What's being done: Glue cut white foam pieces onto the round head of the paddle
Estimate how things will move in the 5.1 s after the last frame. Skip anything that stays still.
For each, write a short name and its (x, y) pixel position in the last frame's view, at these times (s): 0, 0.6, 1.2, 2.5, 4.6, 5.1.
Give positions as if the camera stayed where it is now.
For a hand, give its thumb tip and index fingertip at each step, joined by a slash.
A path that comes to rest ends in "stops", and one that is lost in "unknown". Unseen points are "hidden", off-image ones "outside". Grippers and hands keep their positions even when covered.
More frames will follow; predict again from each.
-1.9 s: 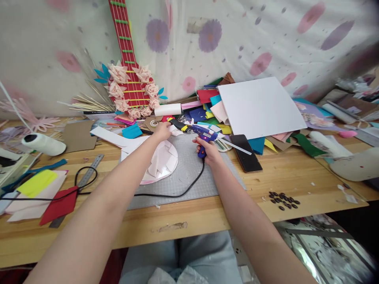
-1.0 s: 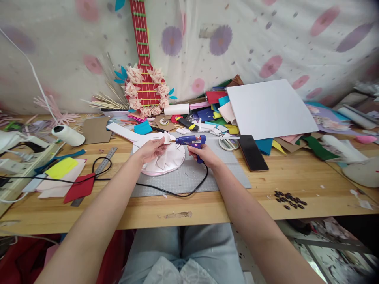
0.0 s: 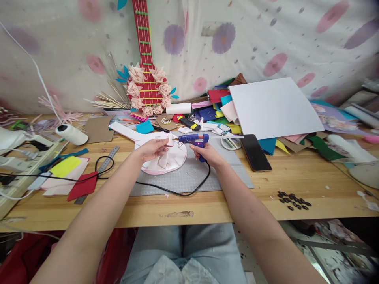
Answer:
blue hot glue gun: (196, 140) (207, 136) (206, 136) (209, 135) stops
left hand: (171, 140)/(170, 144) (173, 147)/(176, 139) (173, 147)/(179, 142) (165, 145)/(177, 143) (164, 146)/(172, 146) (164, 139)/(167, 135)
right hand: (189, 146)/(196, 151) (199, 138)/(201, 143) (198, 138)/(200, 143) (201, 136)/(203, 140) (204, 134)/(206, 139) (203, 134)/(206, 139)

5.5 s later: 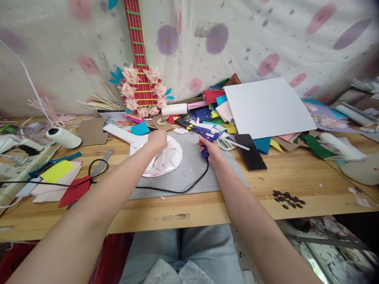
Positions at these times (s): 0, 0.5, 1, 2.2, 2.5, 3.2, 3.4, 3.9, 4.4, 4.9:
blue hot glue gun: (206, 135) (206, 135) (207, 135) (205, 136) (205, 137) (206, 136) (206, 136) (206, 136) (215, 134) (220, 135)
right hand: (198, 135)/(201, 140) (198, 135)/(200, 140) (198, 135)/(201, 140) (196, 137)/(199, 141) (197, 137)/(199, 140) (197, 136)/(200, 140) (197, 137)/(200, 139) (197, 137)/(200, 140) (206, 135)/(209, 136) (212, 137)/(215, 137)

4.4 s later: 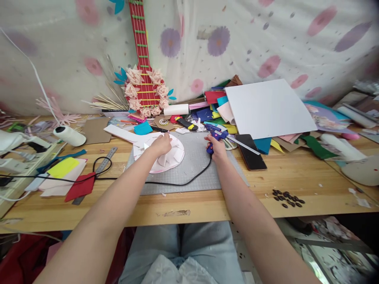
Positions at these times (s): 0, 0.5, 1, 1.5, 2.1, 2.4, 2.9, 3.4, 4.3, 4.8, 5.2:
blue hot glue gun: (216, 134) (220, 135) (220, 135) (217, 134) (217, 135) (216, 136) (200, 137) (193, 142) (193, 143) (206, 135) (207, 134)
small white foam piece: hidden hidden hidden hidden (175, 135) (171, 137) (163, 140) (167, 141) (167, 143) (169, 145) hidden
right hand: (206, 135)/(209, 136) (213, 137)/(216, 136) (212, 137)/(215, 137) (210, 136)/(213, 136) (210, 137)/(212, 136) (208, 138)/(211, 137) (193, 142)/(193, 142) (187, 149)/(190, 152) (188, 150)/(194, 153) (198, 137)/(199, 141) (200, 136)/(202, 138)

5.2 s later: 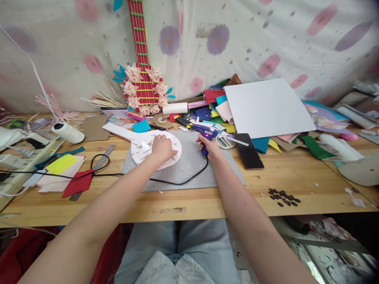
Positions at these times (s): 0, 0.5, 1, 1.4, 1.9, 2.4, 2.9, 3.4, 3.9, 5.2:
blue hot glue gun: (205, 133) (206, 133) (205, 133) (206, 133) (212, 133) (216, 132) (216, 132) (217, 131) (218, 133) (202, 133)
left hand: (176, 151)/(169, 144) (172, 146)/(170, 138) (173, 148)/(172, 141) (173, 149)/(171, 141) (175, 134)/(175, 128) (191, 135)/(188, 131) (188, 131)/(185, 130) (187, 132)/(186, 130) (193, 139)/(193, 136) (171, 133)/(167, 129)
right hand: (198, 134)/(200, 137) (198, 134)/(200, 137) (198, 135)/(201, 137) (198, 135)/(200, 137) (204, 133)/(207, 135) (207, 133)/(210, 134) (206, 133)/(210, 134) (209, 133)/(211, 134) (208, 133)/(211, 135) (195, 136)/(196, 139)

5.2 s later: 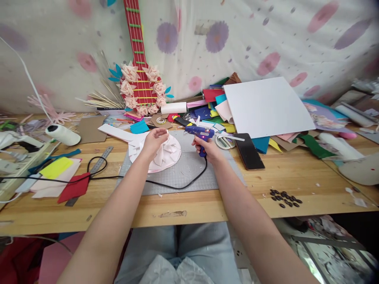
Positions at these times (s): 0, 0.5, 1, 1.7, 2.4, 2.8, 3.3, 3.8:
blue hot glue gun: (202, 134) (189, 142) (189, 141) (195, 138) (196, 137) stops
small white foam piece: (165, 136) (164, 144) (166, 145) (159, 148) hidden hidden hidden hidden
left hand: (170, 134)/(166, 130) (162, 144)/(159, 139) (164, 144)/(161, 139) (167, 150)/(164, 139) (171, 155)/(169, 144) (168, 149)/(166, 140) (166, 152)/(163, 141) (167, 153)/(154, 136)
right hand: (195, 137)/(196, 140) (184, 148)/(187, 153) (183, 147)/(189, 151) (188, 142)/(190, 145) (189, 141)/(190, 146) stops

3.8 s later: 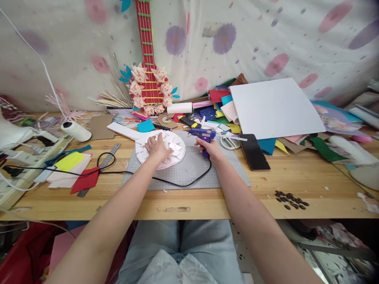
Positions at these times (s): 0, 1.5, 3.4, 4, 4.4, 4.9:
white foam paddle with round head: (156, 148) (156, 148) (155, 148) (164, 139) stops
left hand: (172, 151)/(160, 134) (172, 152)/(157, 134) (140, 138)/(141, 143) (153, 142)/(149, 138) (139, 146)/(137, 143) (137, 147)/(136, 144)
right hand: (196, 138)/(197, 143) (199, 136)/(202, 138) (193, 138)/(195, 139) (203, 139)/(206, 139) (198, 148)/(201, 143) (212, 128)/(213, 122)

